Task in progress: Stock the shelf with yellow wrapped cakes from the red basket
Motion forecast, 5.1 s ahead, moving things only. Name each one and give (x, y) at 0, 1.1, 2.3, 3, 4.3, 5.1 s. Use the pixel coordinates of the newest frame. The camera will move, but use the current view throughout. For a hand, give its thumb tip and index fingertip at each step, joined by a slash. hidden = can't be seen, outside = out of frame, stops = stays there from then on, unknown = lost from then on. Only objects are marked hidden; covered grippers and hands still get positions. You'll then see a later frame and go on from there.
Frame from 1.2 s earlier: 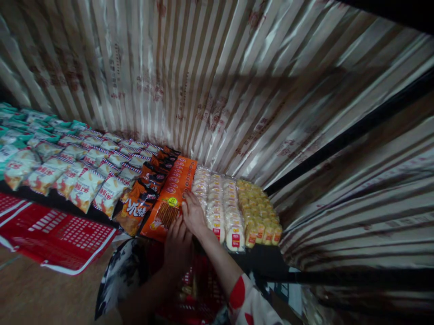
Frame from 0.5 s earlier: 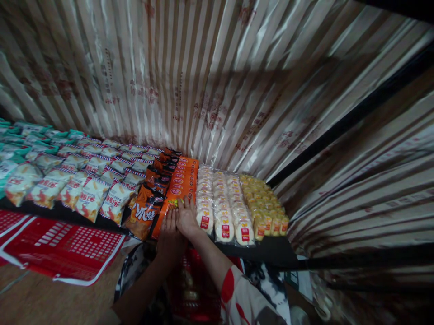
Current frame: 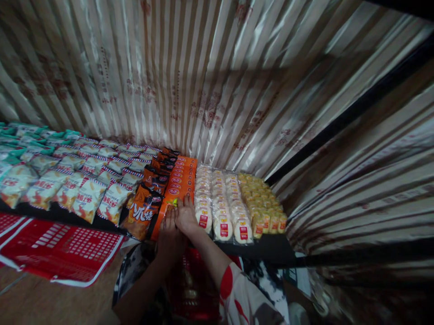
left hand: (183, 229)/(181, 213) (184, 230)/(181, 215) (181, 219)/(182, 207) (177, 215)/(181, 205) (184, 220)/(181, 208) (189, 224)/(182, 207)
right hand: (177, 208)/(177, 199) (177, 210)/(179, 202) (183, 215)/(182, 204) (175, 212)/(177, 203) (183, 262)/(175, 245) (204, 267)/(193, 257)

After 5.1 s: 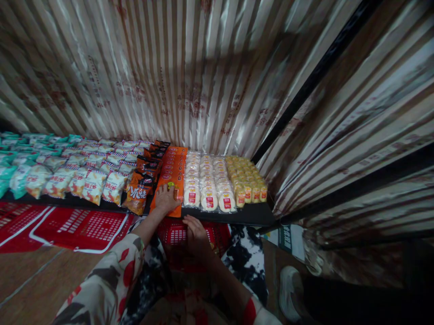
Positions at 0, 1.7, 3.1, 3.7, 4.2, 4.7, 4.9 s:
red plastic basket: (190, 244) (199, 249) (195, 245) stops
yellow wrapped cake: hidden hidden hidden (196, 240) (199, 238) (203, 238) (205, 241)
left hand: (180, 199)/(173, 188) (189, 249)/(190, 248) (188, 244)/(188, 244) (190, 243)/(191, 241) (190, 240)/(189, 235) (195, 236)/(193, 234) (196, 231)/(196, 234)
right hand: (190, 228)/(181, 221) (230, 227)/(231, 228) (213, 241)/(210, 242) (200, 237)/(201, 235) (204, 239)/(203, 237) (208, 245)/(210, 237) (214, 248)/(213, 237)

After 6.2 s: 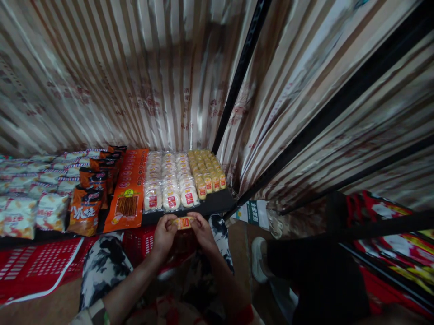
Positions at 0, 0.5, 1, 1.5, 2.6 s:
yellow wrapped cake: (184, 223) (194, 215) (209, 203) (213, 195) (211, 188)
left hand: (176, 224)/(176, 219) (190, 211)/(194, 208) (202, 202)/(208, 194) (204, 205)/(207, 193) (205, 210)/(208, 198)
right hand: (190, 219)/(188, 216) (196, 220)/(197, 209) (211, 207)/(213, 199) (214, 195)/(218, 190) (211, 193)/(214, 192)

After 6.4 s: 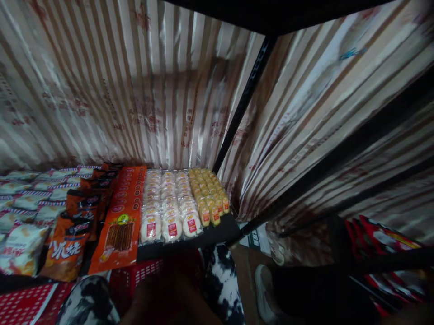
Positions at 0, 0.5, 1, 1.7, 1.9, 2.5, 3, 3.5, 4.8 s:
yellow wrapped cake: hidden hidden (177, 268) (174, 270) (172, 269) (177, 264) (200, 249) (215, 239) (226, 214)

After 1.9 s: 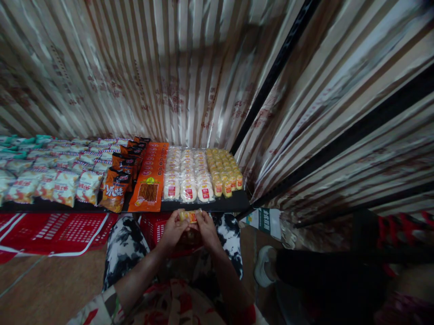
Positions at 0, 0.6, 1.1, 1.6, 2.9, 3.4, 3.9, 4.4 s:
yellow wrapped cake: (189, 217) (193, 215) (210, 210) (223, 209) (236, 193) stops
left hand: (192, 218)/(186, 212) (198, 213)/(195, 212) (213, 205)/(213, 205) (226, 205)/(227, 204) (231, 203)/(235, 193) (228, 203)/(234, 192) (227, 204)/(233, 197) (228, 201)/(231, 199)
right hand: (195, 210)/(194, 214) (202, 214)/(196, 210) (211, 214)/(213, 203) (227, 209)/(227, 202) (239, 190)/(243, 187) (236, 191)/(241, 187) (238, 192)/(240, 188) (238, 192)/(237, 190)

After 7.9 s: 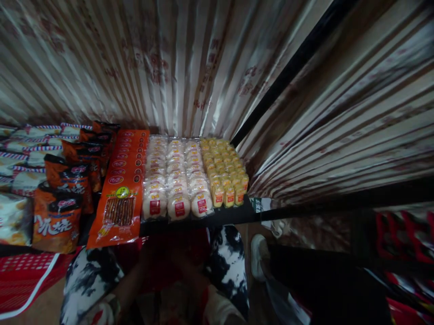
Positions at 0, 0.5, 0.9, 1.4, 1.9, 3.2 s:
yellow wrapped cake: hidden hidden (176, 267) (202, 257) (212, 246) (249, 218)

